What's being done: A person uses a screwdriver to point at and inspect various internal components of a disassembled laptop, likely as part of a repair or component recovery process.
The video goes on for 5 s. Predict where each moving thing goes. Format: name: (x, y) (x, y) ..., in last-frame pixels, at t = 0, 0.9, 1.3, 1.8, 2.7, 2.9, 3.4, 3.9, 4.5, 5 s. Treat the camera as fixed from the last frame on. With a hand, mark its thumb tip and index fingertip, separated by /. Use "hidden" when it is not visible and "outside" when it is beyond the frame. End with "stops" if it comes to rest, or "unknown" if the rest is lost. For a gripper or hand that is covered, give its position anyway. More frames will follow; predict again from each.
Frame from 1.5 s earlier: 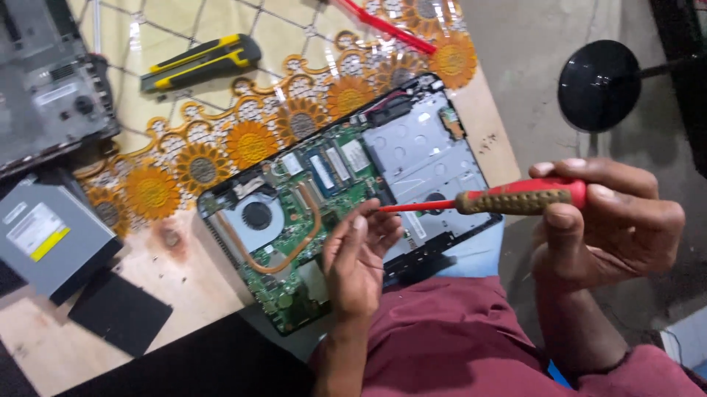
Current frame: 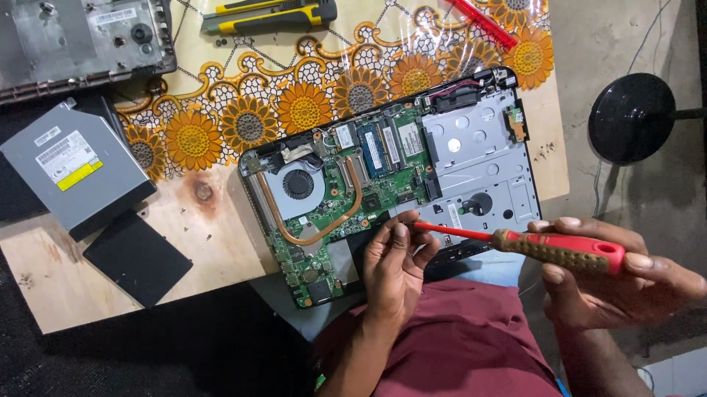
left hand: (400, 230)/(412, 212) (400, 232)/(409, 218) (396, 233)/(406, 216) (387, 266)/(385, 244) (341, 244)/(274, 223) (341, 246)/(276, 223) (344, 242)/(279, 222) (346, 241)/(281, 221) stops
right hand: (551, 266)/(640, 263) (548, 266)/(636, 258) (548, 270)/(634, 262) (541, 263)/(625, 255) (460, 262)/(506, 248) (460, 268)/(496, 245) (478, 278)/(449, 238) (463, 278)/(501, 262) (422, 239)/(440, 222) (416, 235)/(416, 221)

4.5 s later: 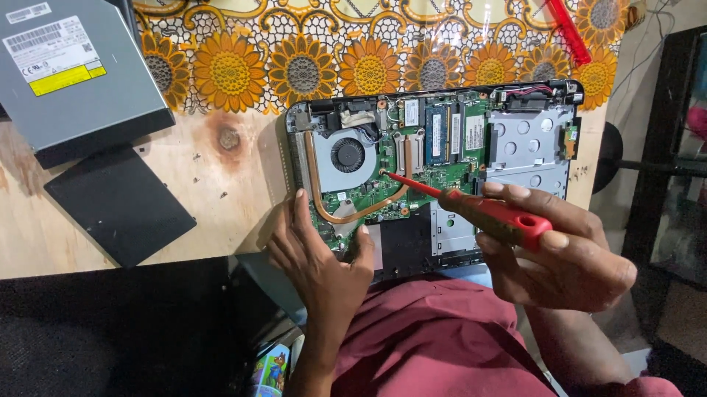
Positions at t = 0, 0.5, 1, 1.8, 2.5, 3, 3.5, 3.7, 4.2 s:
left hand: (363, 234)/(306, 193) (364, 235)/(306, 195) (364, 235)/(307, 196) (364, 235)/(307, 197) (364, 235)/(307, 197) (364, 236)/(306, 196) (361, 234)/(304, 194) (363, 241)/(296, 196) (424, 238)/(428, 206)
right hand: (488, 250)/(554, 240) (486, 245)/(535, 235) (530, 229)/(630, 236) (496, 163)/(574, 145) (489, 153)/(566, 133) (468, 133)/(526, 113) (556, 153)/(663, 147) (666, 205)/outside (646, 261)/(704, 245)

